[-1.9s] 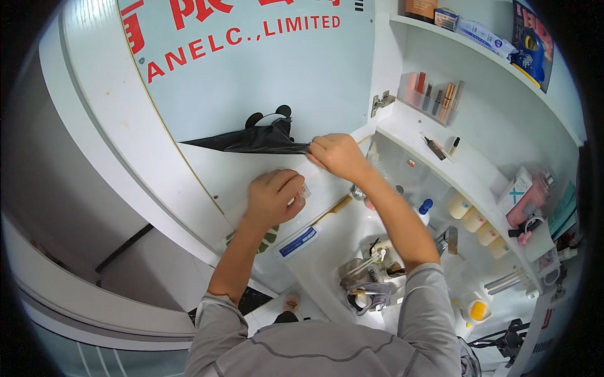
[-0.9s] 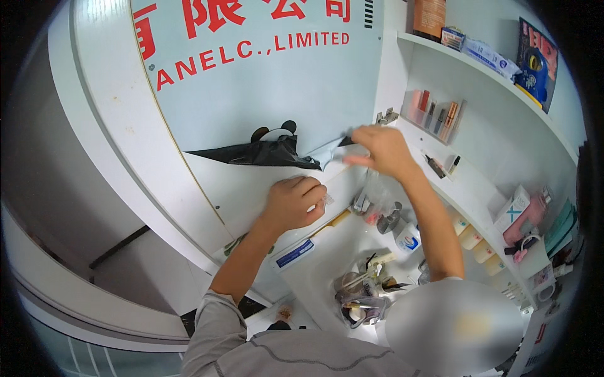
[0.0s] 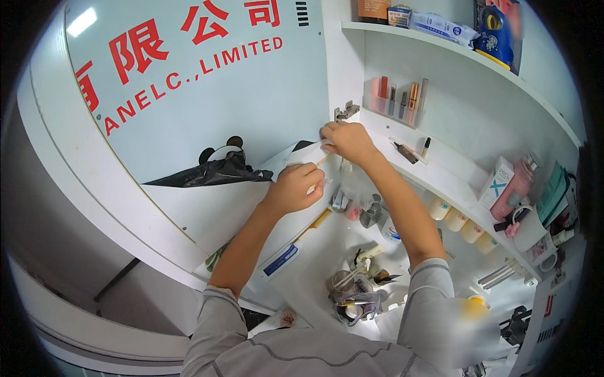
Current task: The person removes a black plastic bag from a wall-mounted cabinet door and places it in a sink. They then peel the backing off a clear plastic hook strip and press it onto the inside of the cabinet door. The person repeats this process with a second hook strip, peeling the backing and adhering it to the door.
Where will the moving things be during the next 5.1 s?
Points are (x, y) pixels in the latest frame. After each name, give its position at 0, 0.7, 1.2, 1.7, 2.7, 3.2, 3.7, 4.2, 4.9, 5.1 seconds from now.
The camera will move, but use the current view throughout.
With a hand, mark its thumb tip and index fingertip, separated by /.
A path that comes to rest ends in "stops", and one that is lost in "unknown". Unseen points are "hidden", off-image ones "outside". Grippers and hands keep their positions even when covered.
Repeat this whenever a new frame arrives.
grey and black printed plastic film: (217, 104) (218, 101) (212, 109) (213, 109) (220, 117) (209, 101) (214, 79) (190, 59) (217, 62) (193, 61)
clear plastic hook strip: (315, 187) (319, 179) hidden hidden (290, 203) (293, 203) (281, 210) (231, 182) stops
pale yellow adhesive backing sheet: (311, 189) (311, 184) (314, 181) (315, 181) (294, 199) (282, 208) (266, 215) (219, 188) stops
left hand: (318, 182)/(319, 180) (318, 177)/(317, 176) (320, 176)/(320, 176) (321, 175)/(319, 175) (284, 204)/(281, 200) (285, 205)/(284, 204) (271, 214)/(271, 211) (220, 187)/(221, 186) stops
right hand: (327, 145)/(330, 137) (327, 140)/(328, 136) (334, 130)/(335, 122) (334, 124)/(339, 124) (266, 180)/(271, 171) (316, 109)/(337, 97) (337, 37)/(350, 57) (157, 157)/(171, 139) (243, 26)/(268, 41) outside/(242, 15)

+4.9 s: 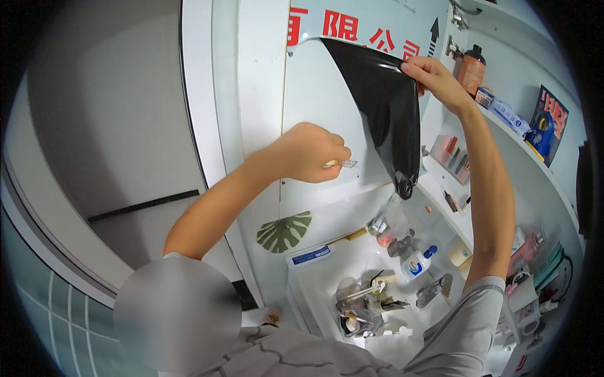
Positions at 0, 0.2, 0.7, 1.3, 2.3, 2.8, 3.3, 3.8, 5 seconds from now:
grey and black printed plastic film: (373, 75) (371, 67) (373, 88) (379, 64) (374, 84) (377, 77) (364, 78) stops
clear plastic hook strip: (346, 164) (351, 163) (353, 162) (349, 162) (365, 187) hidden hidden hidden hidden
left hand: (333, 163)/(335, 163) (337, 165)/(340, 164) (340, 161)/(341, 160) (337, 161)/(336, 159) (355, 188)/(365, 182) (359, 187)/(370, 177) (360, 190)/(369, 184) (363, 187)/(367, 181) (367, 191)/(372, 180)
right hand: (404, 64)/(411, 82) (427, 56)/(411, 59) (341, 70)/(346, 62) (433, 89)/(424, 98) (451, 98)/(444, 105) (461, 173)/(459, 190) (427, 59)/(430, 74) (428, 58)/(428, 69) (436, 17)/(438, 26)

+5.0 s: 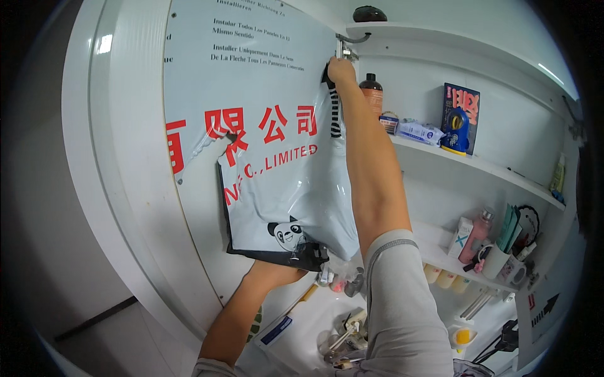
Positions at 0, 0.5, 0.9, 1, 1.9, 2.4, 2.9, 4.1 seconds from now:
grey and black printed plastic film: (269, 151) (270, 150) (274, 151) (274, 150) (270, 162) (263, 164) (268, 180) (349, 164)
left hand: (306, 263)/(307, 251) (311, 262)/(307, 253) (310, 261)/(308, 254) (311, 261)/(308, 253) (313, 264)/(305, 255) (308, 263)/(311, 241) (308, 260)/(310, 236) (307, 265)/(306, 261)
right hand: (330, 57)/(332, 65) (343, 55)/(351, 58) (327, 52)/(329, 58) (326, 51)/(326, 58) (309, 105)/(319, 106) (288, 127)/(295, 136) (267, 244)/(279, 247) outside

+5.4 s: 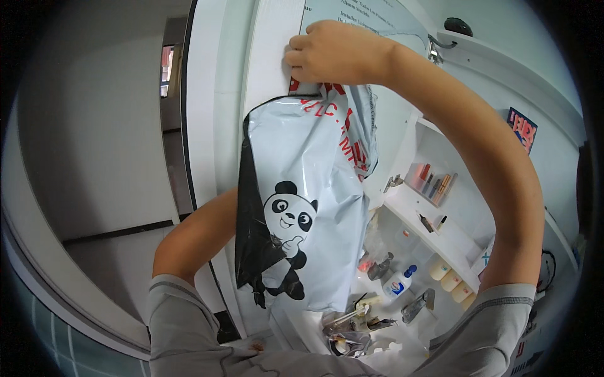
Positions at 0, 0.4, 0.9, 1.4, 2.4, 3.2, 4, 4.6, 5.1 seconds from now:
grey and black printed plastic film: (307, 170) (310, 170) (303, 166) (326, 142) (384, 59) (358, 84) (435, 44) (379, 22) (402, 1)
clear plastic hook strip: hidden hidden hidden hidden (336, 191) (335, 193) (346, 149) (354, 145) (353, 104)
pale yellow adhesive backing sheet: hidden hidden hidden hidden (319, 190) (319, 192) (328, 147) (336, 143) (332, 104)
left hand: (317, 214)/(319, 211) (319, 218)/(321, 215) (314, 215)/(314, 213) (327, 205)/(327, 203) (317, 193)/(314, 193) (319, 196)/(316, 194) (328, 152)/(326, 150) (335, 150)/(335, 146) (335, 108)/(334, 105)
right hand: (315, 67)/(309, 66) (342, 62)/(341, 50) (318, 68)/(308, 65) (304, 241)/(289, 235) (320, 83)/(313, 80) (336, 30)/(329, 18) outside outside outside

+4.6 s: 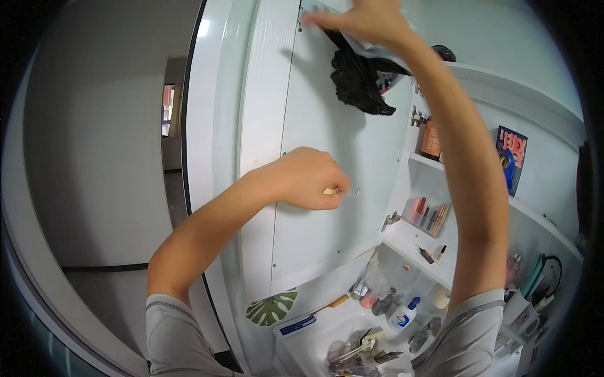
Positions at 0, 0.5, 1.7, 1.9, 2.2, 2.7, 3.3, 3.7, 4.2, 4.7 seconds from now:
grey and black printed plastic film: (363, 66) (383, 40) (379, 43) (369, 60) (368, 66) (371, 73) (391, 83) (465, 113) (467, 114) (386, 120)
clear plastic hook strip: (346, 191) (342, 152) (341, 148) (343, 148) (340, 147) (346, 147) (339, 143) (333, 140) (378, 127) (386, 106)
pale yellow adhesive backing sheet: (329, 191) (323, 155) (320, 151) (324, 151) (318, 150) (324, 151) (317, 147) (312, 144) (363, 127) (371, 101)
left hand: (328, 198)/(328, 193) (325, 158)/(325, 155) (323, 155)/(323, 151) (327, 155)/(325, 152) (325, 155)/(322, 151) (326, 156)/(323, 153) (321, 150)/(319, 145) (322, 146)/(315, 143) (373, 138)/(368, 140) (375, 111)/(369, 111)
right hand: (312, 17)/outside (319, 14)/(320, 14) (313, 20)/(321, 23) (342, 10)/(345, 10) (314, 13)/(322, 8) (354, 6)/(354, 9) (375, 20)/(384, 24) (479, 97)/(482, 105) (468, 78)/(465, 74) (386, 63)/(401, 56)

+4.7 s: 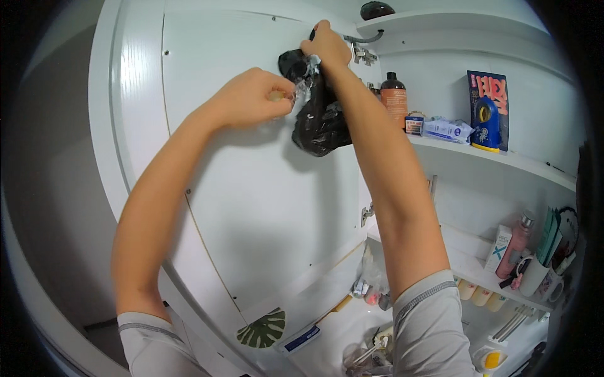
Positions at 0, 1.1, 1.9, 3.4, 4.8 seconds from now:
grey and black printed plastic film: (316, 108) (414, 301) outside outside outside
clear plastic hook strip: (299, 94) (320, 237) (333, 348) (288, 317) (314, 211)
pale yellow adhesive backing sheet: (277, 95) (300, 246) hidden (294, 326) (249, 323)
left hand: (284, 106)/(282, 107) (328, 260)/(335, 253) (338, 356)/(343, 362) (287, 320)/(297, 304) (252, 315)/(252, 286)
right hand: (304, 43)/(321, 30) (431, 283)/(433, 262) outside (306, 319)/(305, 312) (306, 232)/(308, 229)

